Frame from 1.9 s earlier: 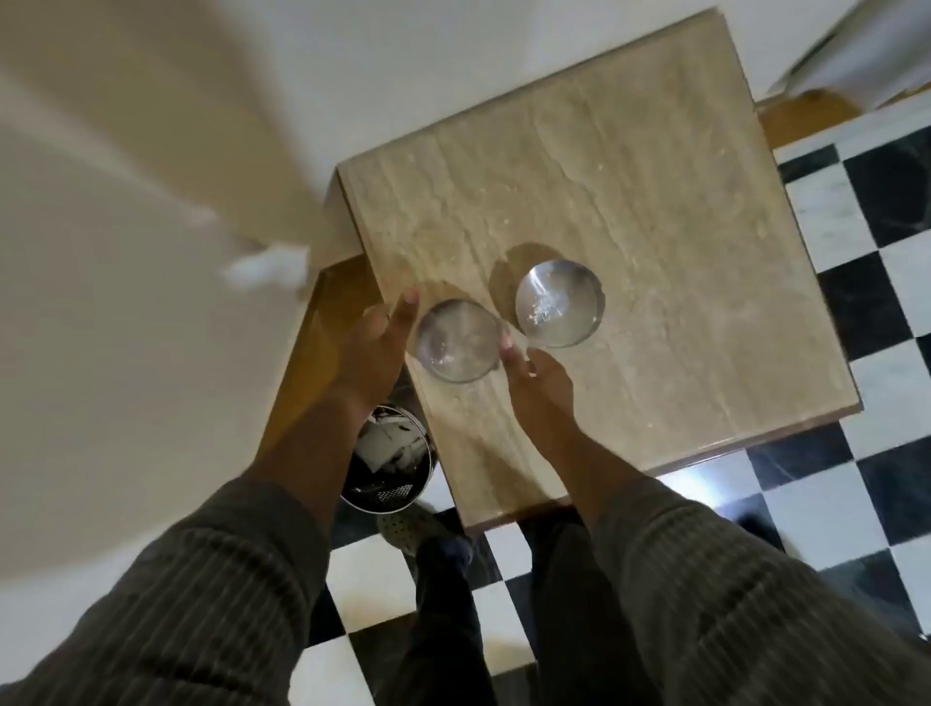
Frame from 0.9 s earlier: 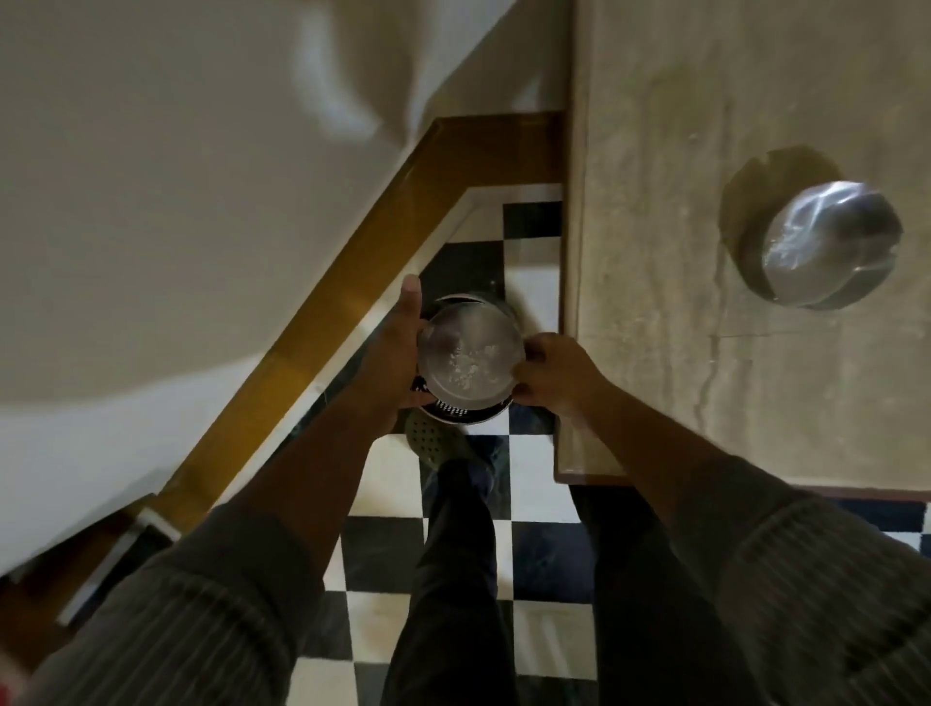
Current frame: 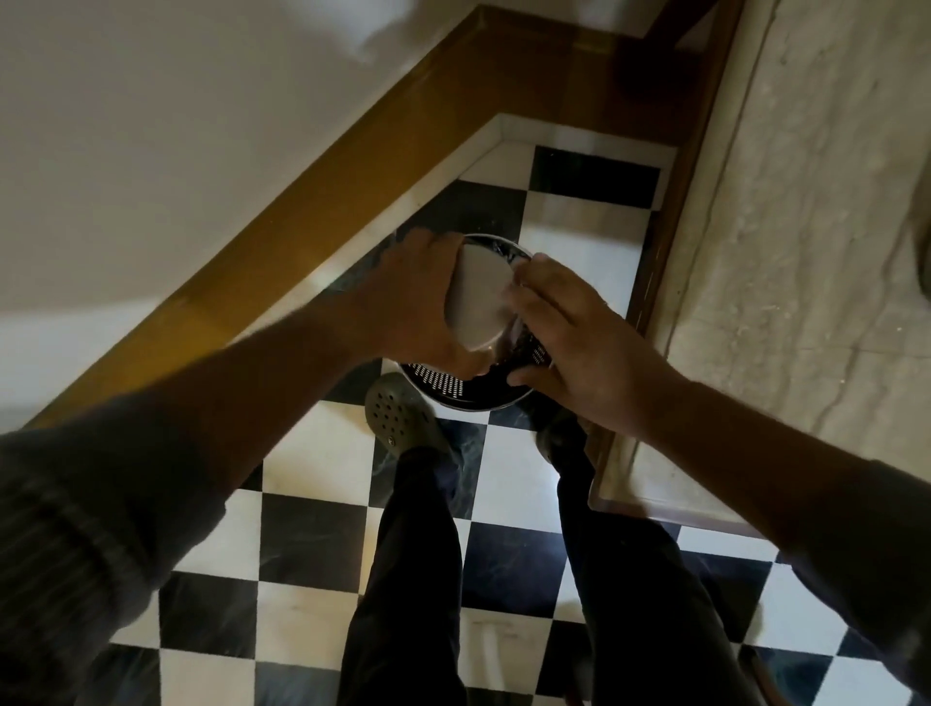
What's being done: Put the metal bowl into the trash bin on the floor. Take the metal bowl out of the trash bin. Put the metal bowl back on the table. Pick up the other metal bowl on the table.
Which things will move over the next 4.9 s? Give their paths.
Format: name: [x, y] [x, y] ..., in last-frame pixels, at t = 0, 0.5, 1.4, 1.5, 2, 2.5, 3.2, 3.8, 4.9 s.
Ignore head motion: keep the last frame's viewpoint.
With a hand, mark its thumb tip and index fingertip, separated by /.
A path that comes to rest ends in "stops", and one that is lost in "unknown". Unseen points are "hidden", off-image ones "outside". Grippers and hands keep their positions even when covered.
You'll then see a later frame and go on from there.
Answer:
round steel bowl: [474, 301] [465, 321] [499, 307] [485, 321] [478, 314] [484, 290] [877, 207] [901, 205] [860, 211]
round steel bowl: outside outside outside outside outside outside outside outside [930, 243]
left hand: [482, 373]/[465, 249] [471, 394]/[454, 266] [507, 379]/[471, 250] [501, 380]/[462, 256] [480, 296]/[445, 266] [413, 231]/[441, 246] [916, 69]/[872, 126] outside outside
right hand: [514, 380]/[517, 286] [507, 394]/[557, 252] [507, 459]/[506, 318] [508, 450]/[499, 330] [512, 345]/[509, 317] [540, 293]/[534, 288] [897, 257]/[880, 255] outside/[907, 259] outside

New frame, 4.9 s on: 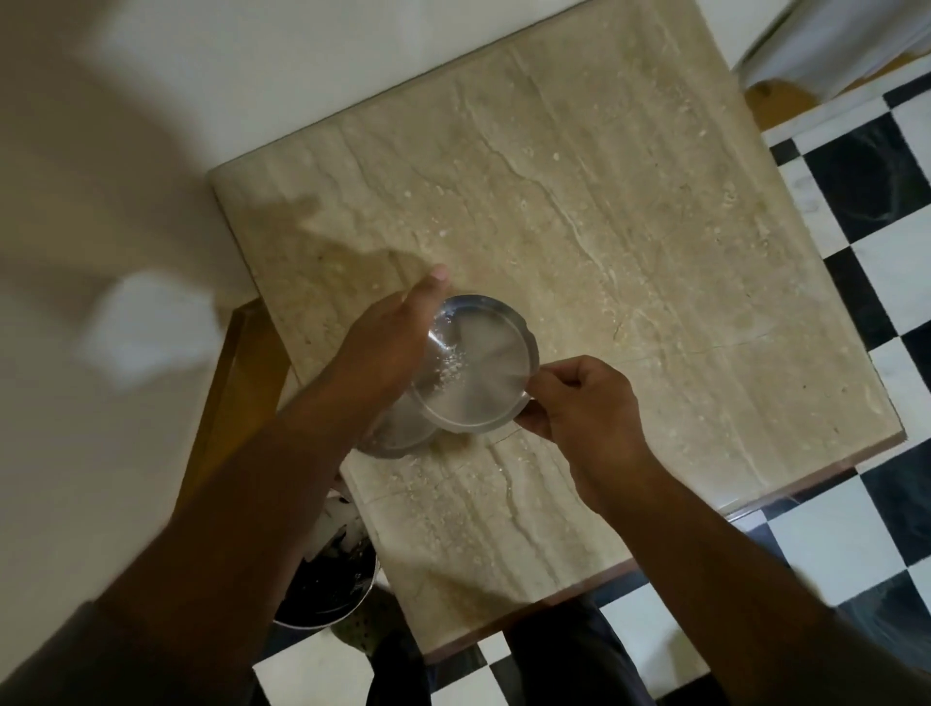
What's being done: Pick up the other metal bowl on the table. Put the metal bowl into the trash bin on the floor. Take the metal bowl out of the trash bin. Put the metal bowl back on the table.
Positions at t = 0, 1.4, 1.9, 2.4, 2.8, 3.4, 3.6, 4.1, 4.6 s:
round steel bowl: [471, 364] [252, 564] [303, 547] [305, 521] [307, 534] [297, 545] [287, 555] [287, 543] [436, 369]
left hand: [442, 263]/[453, 309] [175, 608]/[215, 577] [281, 643]/[251, 526] [298, 616]/[239, 530] [302, 609]/[241, 530] [279, 623]/[245, 533] [176, 583]/[221, 560] [109, 601]/[188, 570] [298, 363]/[363, 374]
right hand: [530, 381]/[529, 378] [237, 610]/[210, 578] [276, 628]/[259, 548] [259, 662]/[254, 557] outside/[164, 599] [315, 592]/[275, 571] [288, 594]/[288, 557] [296, 548]/[297, 540] [479, 367]/[461, 381]

